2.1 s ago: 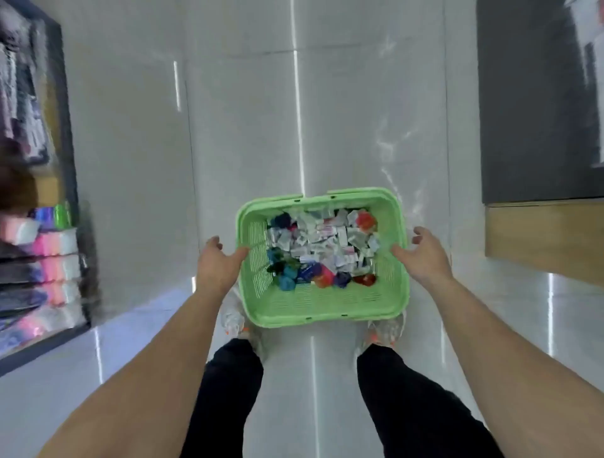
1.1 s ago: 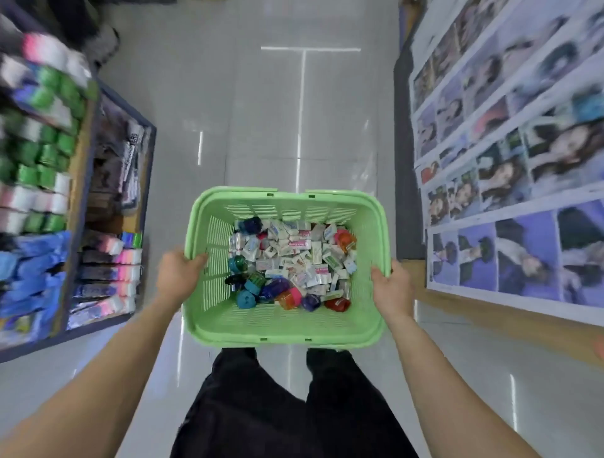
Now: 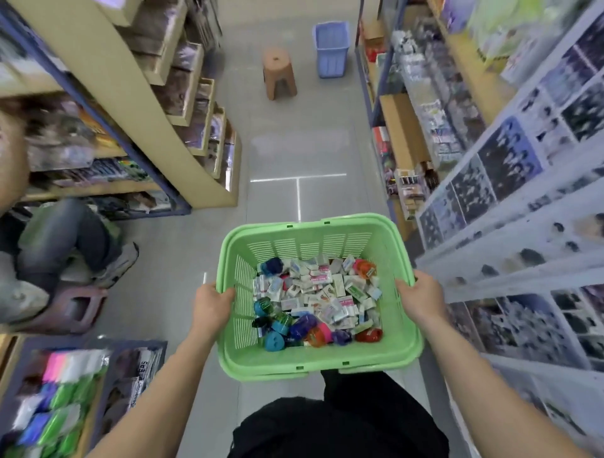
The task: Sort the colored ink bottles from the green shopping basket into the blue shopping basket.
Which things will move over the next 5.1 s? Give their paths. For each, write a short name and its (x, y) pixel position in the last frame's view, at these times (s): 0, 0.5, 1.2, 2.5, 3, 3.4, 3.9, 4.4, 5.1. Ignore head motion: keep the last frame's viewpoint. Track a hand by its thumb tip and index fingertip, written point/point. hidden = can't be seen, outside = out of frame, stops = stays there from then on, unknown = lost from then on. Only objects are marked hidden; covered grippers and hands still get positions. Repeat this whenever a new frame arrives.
green shopping basket: (318, 297) (307, 131) (291, 12) outside outside outside (334, 38) (340, 69) (339, 69)
orange ink bottle with pink cap: (364, 268) (364, 268) (364, 268) (364, 268) (364, 268) (364, 268) (364, 268) (364, 268) (351, 120)
left hand: (232, 290)/(234, 297) (241, 131)/(243, 134) (243, 11)/(243, 14) outside outside outside (338, 22)/(339, 25) (340, 52)/(342, 53) (343, 60)/(350, 59)
right hand: (397, 279)/(396, 285) (367, 115)/(365, 115) (333, 4)/(332, 6) outside outside outside (335, 48)/(333, 49) (343, 80)/(344, 84) (345, 72)/(350, 77)

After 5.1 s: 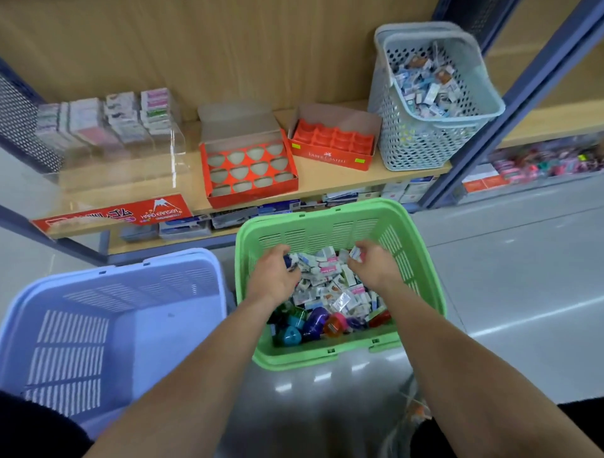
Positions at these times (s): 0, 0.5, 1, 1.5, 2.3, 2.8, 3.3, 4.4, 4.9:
dark blue and green ink bottles: (287, 261) (289, 267) hidden hidden (306, 278) (185, 284) (161, 349) stops
orange ink bottle with pink cap: (263, 292) (352, 263) (337, 273) (334, 323) (336, 299) (261, 247) (195, 328) stops
purple-blue ink bottles: (315, 323) (315, 323) (315, 323) (315, 323) hidden hidden hidden (315, 315) (304, 292)
left hand: (302, 268)/(289, 245) (299, 277)/(289, 263) (308, 304)/(305, 297) (302, 331)/(306, 312) (315, 282)/(313, 269) (188, 289)/(181, 274) (149, 352)/(131, 327) (318, 331)/(316, 307) (306, 303)/(314, 288)
right hand: (347, 260)/(357, 244) (351, 271)/(355, 262) (332, 274)/(336, 264) (335, 336)/(334, 315) (333, 313)/(327, 303) (241, 256)/(238, 253) (159, 336)/(159, 307) (333, 335)/(327, 313) (332, 325)/(320, 308)

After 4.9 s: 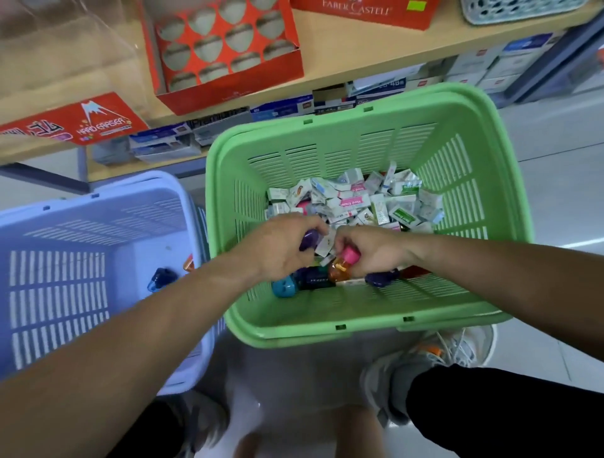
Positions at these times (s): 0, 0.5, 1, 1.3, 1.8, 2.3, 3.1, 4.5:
purple-blue ink bottles: (310, 240) (200, 259) (209, 262) (219, 263) (221, 259) (131, 266) hidden (152, 300)
teal, black and orange ink bottles: (345, 262) (292, 277) (296, 251) (291, 259) (293, 258) (161, 244) (168, 251) (168, 251)
green ink bottle with teal cap: hidden (277, 244) (277, 244) (277, 244) (277, 244) (277, 244) (277, 244) (282, 271)
left hand: (314, 253)/(326, 231) (190, 257)/(202, 251) (220, 264)/(201, 256) (230, 276)/(205, 254) (229, 278)/(203, 256) (110, 297)/(95, 278) (209, 256)/(211, 238) (245, 251)/(248, 237)
right hand: (352, 276)/(336, 253) (292, 294)/(280, 267) (290, 270)/(278, 241) (278, 279)/(270, 240) (281, 283)/(273, 253) (95, 310)/(76, 262) (289, 209)/(286, 191) (285, 284)/(273, 255)

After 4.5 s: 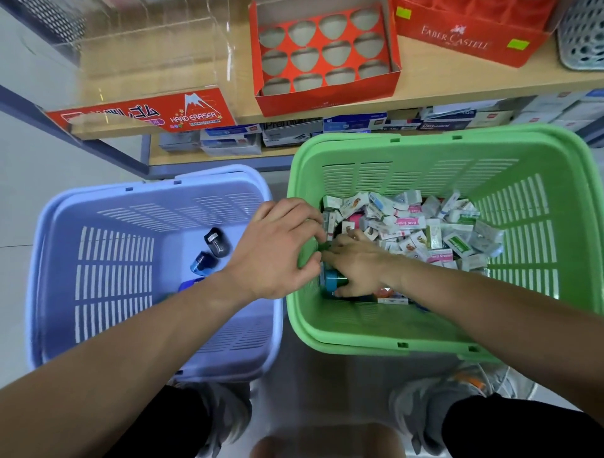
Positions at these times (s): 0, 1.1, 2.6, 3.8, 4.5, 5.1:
green ink bottle with teal cap: (330, 279) (334, 273) (477, 222) (253, 200) (238, 237) (238, 237)
pink-capped and purple ink bottles: (402, 294) (402, 294) (402, 297) (195, 234) (221, 273) (221, 273)
left hand: (318, 255)/(319, 242) (316, 256)/(316, 243) (414, 302)/(419, 289) (187, 277)/(172, 249) (185, 280)/(180, 259) (467, 296)/(467, 266)
right hand: (332, 292)/(322, 262) (342, 291)/(332, 269) (489, 244)/(492, 218) (217, 255)/(225, 218) (213, 269)/(209, 237) (560, 239)/(574, 184)

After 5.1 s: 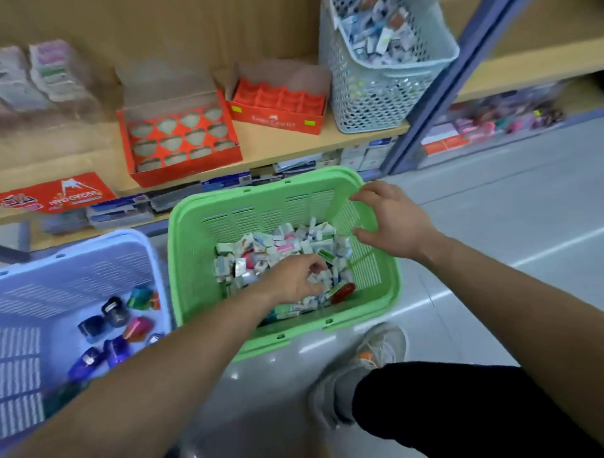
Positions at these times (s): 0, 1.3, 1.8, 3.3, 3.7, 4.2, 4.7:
red ink bottle: (342, 293) (214, 278) (219, 280) (120, 276) (99, 330) stops
navy ink bottles: hidden (267, 315) (274, 319) (199, 247) (149, 343) (183, 352) (183, 352)
pink and dark purple ink bottles: hidden hidden hidden hidden (214, 275) (246, 259) (247, 282)
left hand: (325, 287)/(324, 267) (215, 285)/(212, 270) (216, 280)/(212, 267) (109, 292)/(101, 285) (60, 342)/(51, 322) (202, 247)/(189, 214) (199, 242)/(196, 217)
right hand: (355, 232)/(355, 198) (266, 312)/(257, 310) (281, 316)/(251, 317) (157, 279)/(157, 250) (105, 360)/(96, 324) (243, 264)/(243, 257) (241, 298)/(247, 278)

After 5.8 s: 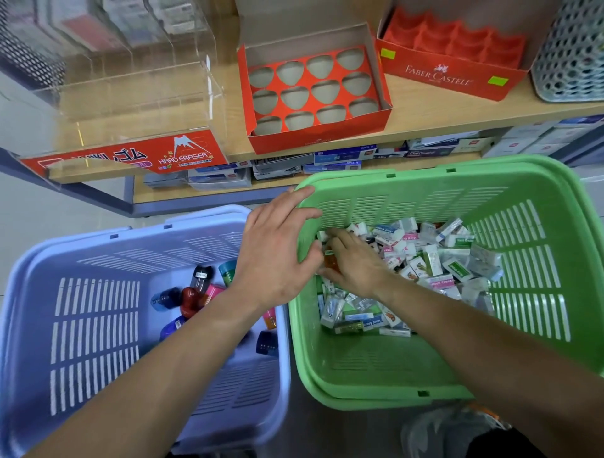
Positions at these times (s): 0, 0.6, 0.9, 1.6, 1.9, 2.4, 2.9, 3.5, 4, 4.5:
pink and dark purple ink bottles: (329, 261) (328, 250) (325, 250) (328, 265) (331, 260) (219, 313) hidden hidden (245, 289) (245, 289)
left hand: (320, 240)/(319, 213) (319, 242)/(319, 214) (319, 243)/(320, 215) (319, 247)/(318, 217) (319, 248)/(318, 222) (156, 328)/(163, 309) (339, 298)/(338, 250) (349, 263)/(341, 249) (348, 262)/(343, 250) (356, 268)/(347, 250)
right hand: (316, 270)/(328, 244) (329, 262)/(337, 243) (322, 269)/(321, 242) (322, 283)/(319, 254) (329, 266)/(328, 262) (191, 348)/(210, 325) (403, 262)/(410, 236) (369, 319)/(362, 266) (372, 312)/(365, 273) (389, 297)/(383, 256)

